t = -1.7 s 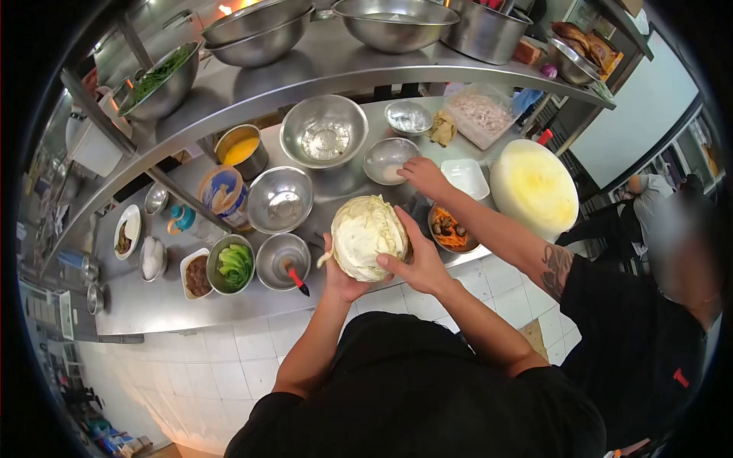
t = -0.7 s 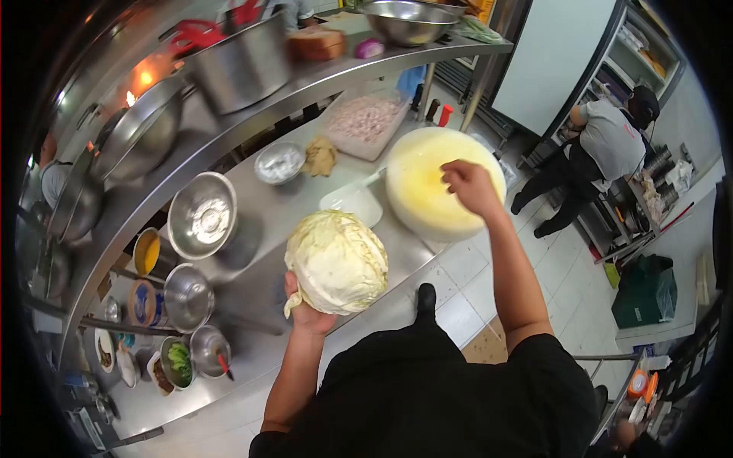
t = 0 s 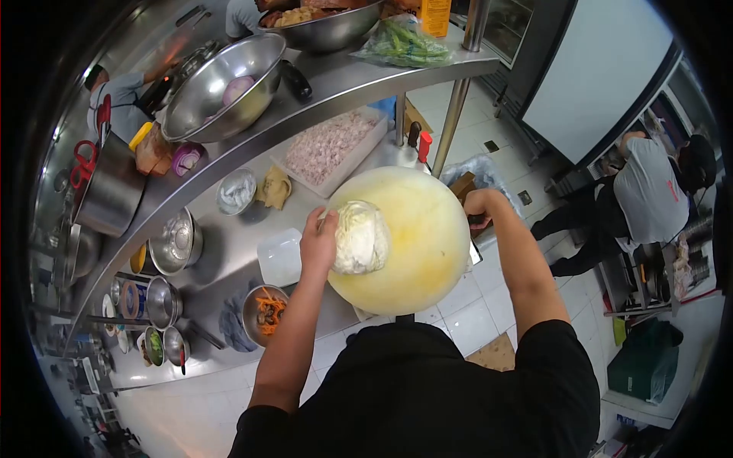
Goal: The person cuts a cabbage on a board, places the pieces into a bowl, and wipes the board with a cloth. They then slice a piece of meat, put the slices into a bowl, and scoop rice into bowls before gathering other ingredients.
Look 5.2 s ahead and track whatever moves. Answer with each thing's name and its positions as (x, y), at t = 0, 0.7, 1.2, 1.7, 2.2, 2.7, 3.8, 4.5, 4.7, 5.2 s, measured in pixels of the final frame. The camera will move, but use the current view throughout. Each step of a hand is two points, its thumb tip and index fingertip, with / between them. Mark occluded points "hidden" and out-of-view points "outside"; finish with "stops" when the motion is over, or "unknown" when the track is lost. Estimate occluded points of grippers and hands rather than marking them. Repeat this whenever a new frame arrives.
head of cabbage: (357, 237) (368, 234) (380, 234) (381, 229) (392, 227) (396, 237) hidden hidden hidden hidden
large black-handled knife: (474, 220) (427, 239) (426, 264) (420, 241) (427, 238) (426, 224) (446, 269) stops
left hand: (333, 213)/(322, 211) (363, 215)/(347, 199) (379, 213)/(368, 204) (386, 207)/(373, 199) (389, 203)/(374, 197) (396, 207)/(371, 205) unknown
right hand: (458, 219)/(463, 222) (454, 278)/(458, 247) (458, 313)/(466, 284) (445, 266)/(457, 257) (454, 261)/(454, 260) (453, 255)/(448, 252) (477, 282)/(480, 273) stops

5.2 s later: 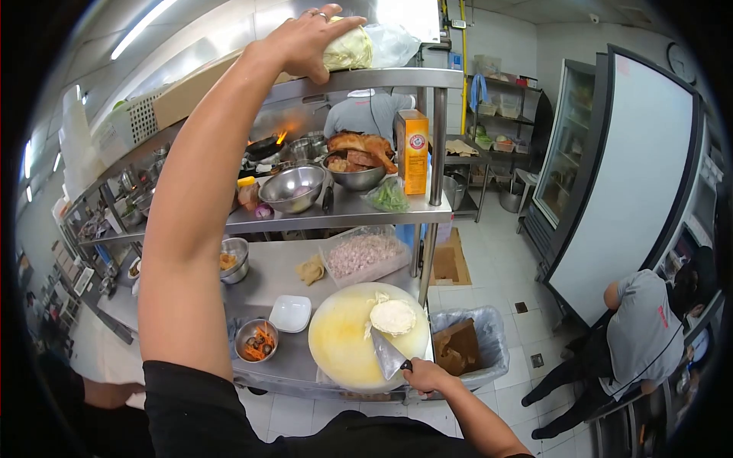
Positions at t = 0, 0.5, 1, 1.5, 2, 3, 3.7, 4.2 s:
cut portion of cabbage: (393, 317) (393, 317) (397, 315) (376, 313) (388, 315) (352, 342) (347, 340) (364, 347)
large black-handled knife: (388, 355) (395, 356) (422, 333) (396, 318) (409, 330) (445, 336) (414, 363) (379, 332)
left hand: (316, 64)/(360, 22) (367, 107)/(376, 53) (396, 331)/(395, 304) (374, 319)/(371, 312) (390, 324)/(384, 313) (382, 298)/(370, 280) (349, 331)/(345, 314) (354, 347)/(353, 331)
right hand: (404, 372)/(415, 373) (414, 374)/(420, 370) (434, 351)/(441, 348) (415, 345)/(421, 333) (424, 339)/(428, 333) (464, 351)/(470, 352) (432, 380)/(439, 378) (409, 344)/(412, 338)

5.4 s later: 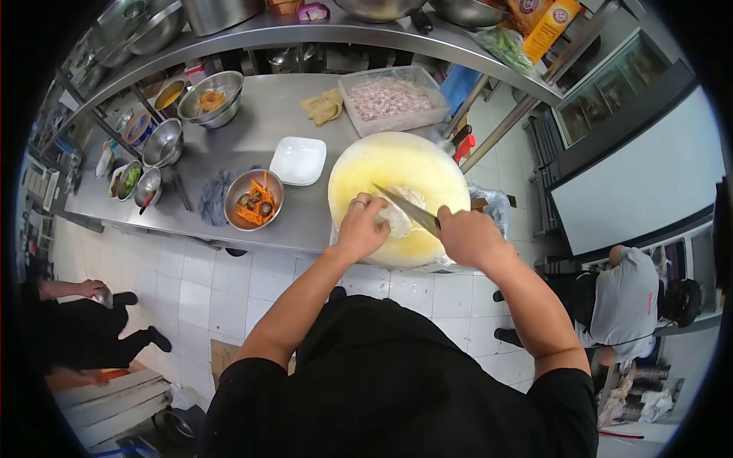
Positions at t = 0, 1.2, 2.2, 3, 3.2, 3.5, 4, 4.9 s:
cut portion of cabbage: (400, 213) (396, 209) (402, 200) (258, 186) (252, 195) (244, 197) (230, 226) (100, 241)
large black-handled knife: (412, 212) (441, 236) (449, 250) (288, 215) (327, 198) (412, 180) (416, 194) (416, 194)
steel bowl with carrot strips: (254, 200) (254, 200) (254, 200) (254, 200) (254, 200) (253, 200) (241, 227) (101, 240)
left hand: (385, 221)/(384, 207) (390, 233)/(373, 200) (487, 192)/(464, 157) (272, 184)/(257, 172) (249, 191)/(239, 184) (238, 221)/(239, 223) (218, 244)/(222, 242) (94, 257)/(97, 256)
right hand: (443, 232)/(453, 224) (452, 262)/(455, 272) (460, 275)/(459, 285) (300, 224)/(309, 230) (346, 217)/(352, 219) (423, 218)/(430, 199) (257, 237)/(249, 204) (80, 225)/(77, 213)

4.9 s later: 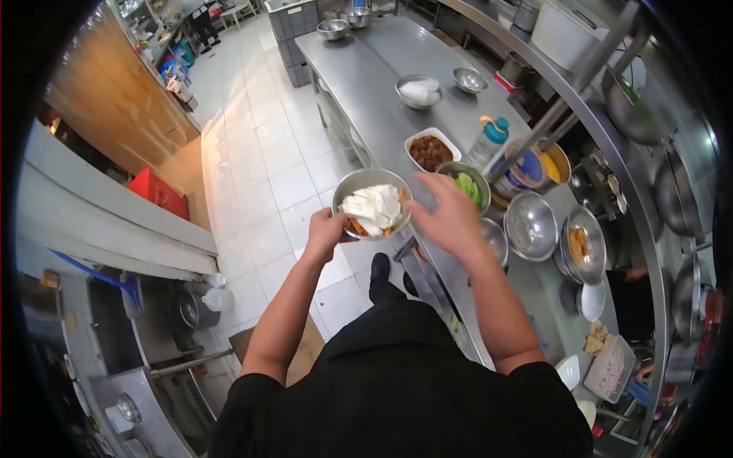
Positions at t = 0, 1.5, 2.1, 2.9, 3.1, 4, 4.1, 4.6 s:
cut portion of cabbage: (372, 207) (393, 63) (393, 63) (393, 63) (393, 63) hidden hidden hidden
steel bowl with carrot strips: (372, 205) (393, 63) stops
grey-blue cloth: (519, 342) (519, 342) (519, 342) (519, 342) (531, 353) (556, 445) outside (525, 361)
perforated steel colander: (584, 244) (584, 244) (585, 249) (571, 402) (561, 448) outside outside (611, 440)
golden fried piece of meat: (578, 244) (578, 244) (579, 249) (566, 393) (555, 436) outside outside (571, 439)
left hand: (345, 216)/(349, 216) (316, 225)/(321, 223) (347, 283)/(349, 274) (519, 366)/(541, 356) (519, 368)/(529, 354) (548, 455)/(555, 447) outside/(543, 456) (525, 378)/(525, 364)
right hand: (411, 207)/(419, 175) (467, 227)/(471, 221) (586, 268)/(586, 267) (556, 440)/(549, 435) outside outside outside outside

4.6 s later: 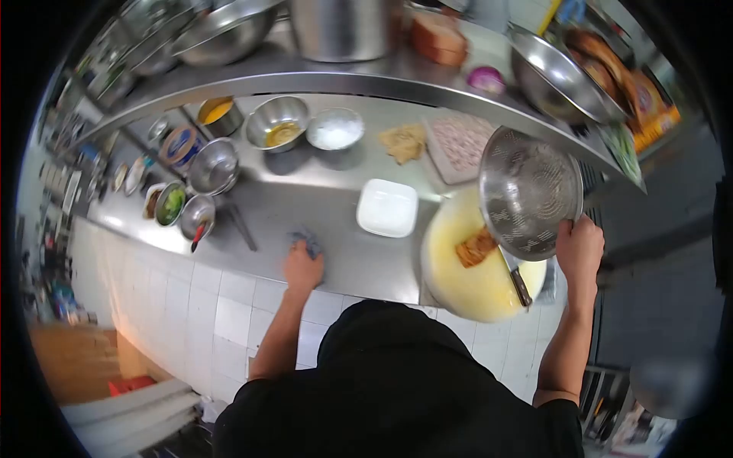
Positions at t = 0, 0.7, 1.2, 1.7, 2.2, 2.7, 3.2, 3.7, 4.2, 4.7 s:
large black-handled knife: (513, 270) (513, 270) (514, 246) (588, 282) (593, 282) (620, 297) (589, 308) (562, 275) (564, 259) (549, 270)
grey-blue cloth: (306, 244) (312, 244) (419, 274) (519, 268) (542, 253) (572, 269) (563, 241) (286, 259) stops
perforated steel colander: (530, 192) (273, 117) stops
golden fried piece of meat: (476, 246) (483, 246) (483, 246) (483, 246) (483, 246) (483, 246) (483, 246) (483, 246) (496, 255) (492, 247)
left hand: (318, 255)/(305, 246) (329, 262)/(314, 250) (429, 284)/(421, 265) (546, 275)/(538, 264) (566, 264)/(552, 255) (584, 248)/(588, 260) (581, 227)/(580, 226) (399, 224)/(367, 196) (492, 236)/(479, 248) (486, 263)/(480, 235)
right hand: (563, 219)/(569, 227) (304, 150)/(308, 145) (517, 291)/(527, 275) (584, 320)/(584, 319) (578, 313)/(573, 312) (608, 321)/(600, 325) (586, 329)/(580, 337) (562, 299)/(561, 303) (564, 279)/(565, 280) (552, 283)/(553, 267)

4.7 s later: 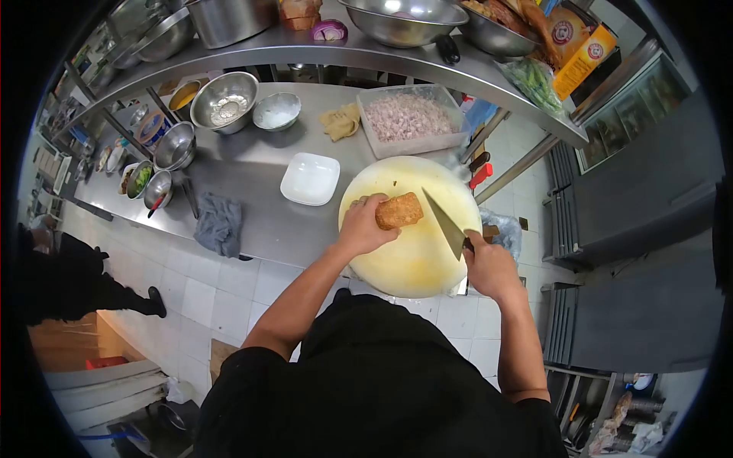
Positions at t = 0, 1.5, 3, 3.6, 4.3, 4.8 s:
large black-handled knife: (448, 227) (386, 206) (374, 205) (428, 190) (448, 239) (451, 237)
grey-blue cloth: (219, 224) (219, 224) (219, 224) (219, 224) (219, 224) (234, 217)
left hand: (391, 227)/(384, 197) (379, 223)/(377, 203) (382, 225)/(380, 206) (382, 221)/(371, 192) (310, 217)/(296, 198) (251, 223)/(238, 219)
right hand: (468, 251)/(472, 233) (436, 243)/(423, 210) (415, 230)/(402, 206) (461, 236)/(460, 200) (468, 271)/(468, 243) (472, 267)/(473, 238)

